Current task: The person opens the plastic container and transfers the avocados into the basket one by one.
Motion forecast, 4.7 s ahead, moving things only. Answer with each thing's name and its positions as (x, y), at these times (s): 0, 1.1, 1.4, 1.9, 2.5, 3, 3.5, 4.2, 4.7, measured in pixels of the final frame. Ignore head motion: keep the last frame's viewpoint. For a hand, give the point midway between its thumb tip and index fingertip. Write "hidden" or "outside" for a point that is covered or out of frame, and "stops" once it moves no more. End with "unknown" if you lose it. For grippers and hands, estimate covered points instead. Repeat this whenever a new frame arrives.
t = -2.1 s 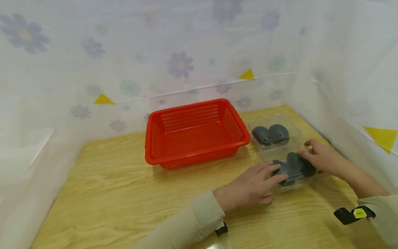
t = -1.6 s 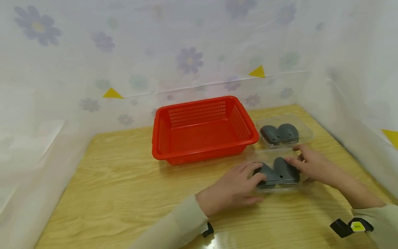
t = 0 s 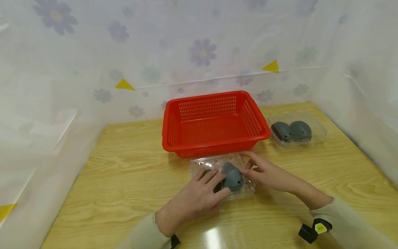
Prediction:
clear plastic clamshell container: (221, 176) (219, 173) (220, 173) (219, 173) (218, 174) (217, 173) (225, 177) (220, 184) (217, 186)
dark green avocado: (233, 176) (232, 172) (233, 175) (233, 173) (229, 168) (229, 168) (235, 176) (233, 183) (229, 184)
dark green avocado: (213, 182) (208, 176) (209, 175) (209, 173) (207, 177) (209, 175) (218, 183) (212, 191) (209, 194)
left hand: (226, 195) (239, 185) (236, 181) (239, 182) (249, 178) (253, 172) (222, 155) (193, 163) (195, 172)
right hand: (242, 162) (257, 192) (256, 191) (255, 189) (254, 188) (252, 187) (257, 192) (260, 197) (253, 192)

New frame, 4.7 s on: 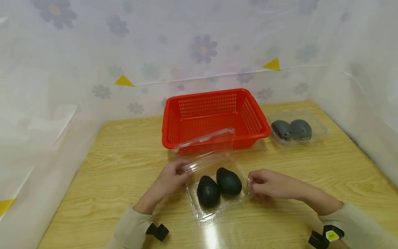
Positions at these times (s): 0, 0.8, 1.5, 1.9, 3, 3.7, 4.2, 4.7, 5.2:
dark green avocado: (229, 182) (228, 180) (226, 179) (221, 184) (224, 175) (237, 165) (250, 156) (257, 140) (252, 122)
right hand: (253, 190) (240, 175) (228, 175) (218, 184) (221, 176) (234, 168) (247, 157) (255, 141) (251, 124)

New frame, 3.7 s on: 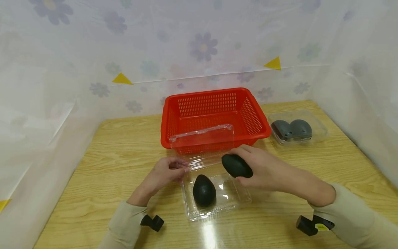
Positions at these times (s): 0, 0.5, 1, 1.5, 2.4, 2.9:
dark green avocado: (237, 166) (250, 157) (258, 140) (252, 122) (242, 120) (237, 122)
right hand: (234, 168) (248, 158) (256, 142) (251, 124) (242, 120) (236, 123)

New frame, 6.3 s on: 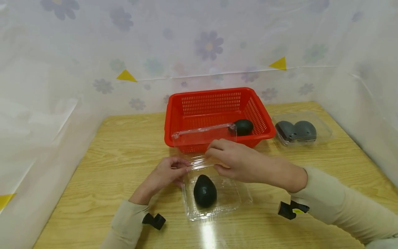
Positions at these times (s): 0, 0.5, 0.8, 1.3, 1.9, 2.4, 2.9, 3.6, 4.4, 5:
dark green avocado: (205, 192) (205, 192) (204, 193) (206, 193) (213, 194) (219, 187) (219, 188) (219, 186) (223, 177) (242, 156)
left hand: (192, 169) (192, 169) (190, 167) (189, 172) (196, 194) stops
right hand: (212, 164) (203, 184) (202, 199) (204, 199) (211, 198) (218, 189) (219, 189) (217, 188) (221, 179) (241, 159)

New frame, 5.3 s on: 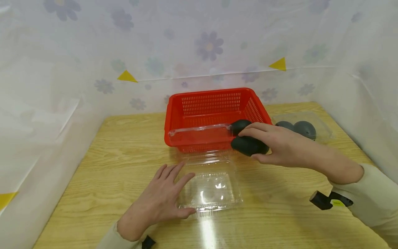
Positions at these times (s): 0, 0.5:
dark green avocado: (249, 146) (249, 124)
right hand: (248, 148) (248, 125)

